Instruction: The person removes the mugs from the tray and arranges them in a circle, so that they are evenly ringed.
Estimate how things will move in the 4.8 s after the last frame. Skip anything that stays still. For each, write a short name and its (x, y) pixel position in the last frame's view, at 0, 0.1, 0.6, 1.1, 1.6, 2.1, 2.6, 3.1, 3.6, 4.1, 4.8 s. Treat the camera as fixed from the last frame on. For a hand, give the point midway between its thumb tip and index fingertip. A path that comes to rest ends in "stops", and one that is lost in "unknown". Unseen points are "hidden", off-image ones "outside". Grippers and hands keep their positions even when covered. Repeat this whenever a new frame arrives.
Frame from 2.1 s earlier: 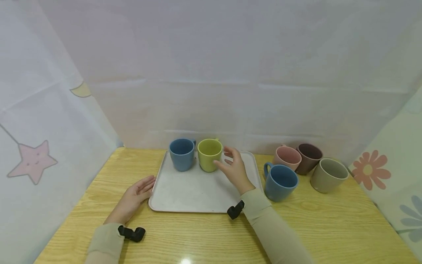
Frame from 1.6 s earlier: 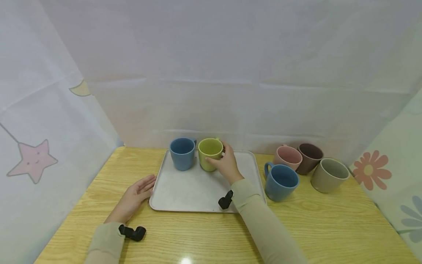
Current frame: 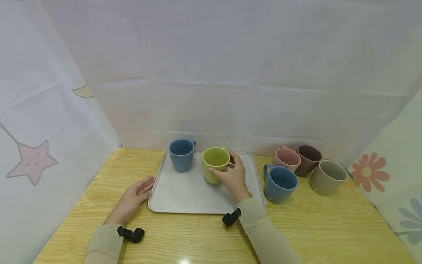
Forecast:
yellow-green mug: (216, 164) (217, 164) (233, 166) (266, 166) (296, 170) (319, 181) (325, 190) (316, 198) (313, 201) (311, 204) (308, 205)
right hand: (212, 159) (214, 160) (230, 163) (266, 163) (298, 166) (321, 175) (326, 187) (319, 195) (315, 198) (312, 200) (310, 202)

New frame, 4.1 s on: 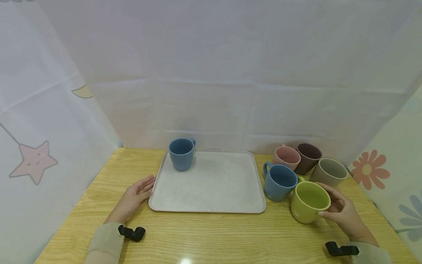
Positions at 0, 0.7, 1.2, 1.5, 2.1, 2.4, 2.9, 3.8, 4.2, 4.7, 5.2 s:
blue mug: (181, 154) (181, 154) (181, 154) (181, 154) (181, 154) (181, 154) (181, 154) (182, 153) (182, 153) (183, 156) (189, 161)
right hand: (312, 198) (310, 200) (310, 200) (314, 192) (285, 168) (247, 162) (200, 158) (178, 151) (178, 150) (178, 152) (185, 157)

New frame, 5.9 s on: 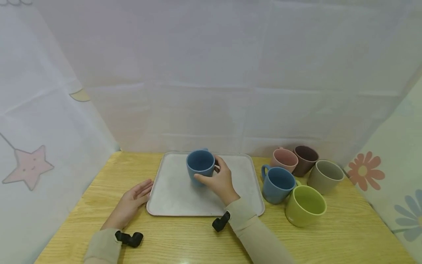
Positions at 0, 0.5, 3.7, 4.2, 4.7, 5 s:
blue mug: (200, 167) (223, 167) hidden hidden (338, 207) (340, 207)
right hand: (196, 165) (221, 164) unknown

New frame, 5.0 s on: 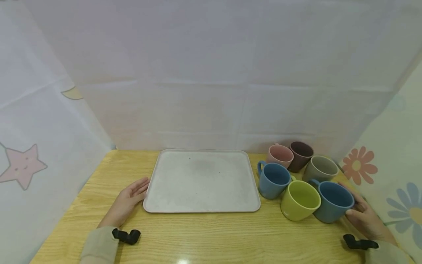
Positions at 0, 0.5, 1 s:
right hand: (337, 196) (334, 195) (344, 182)

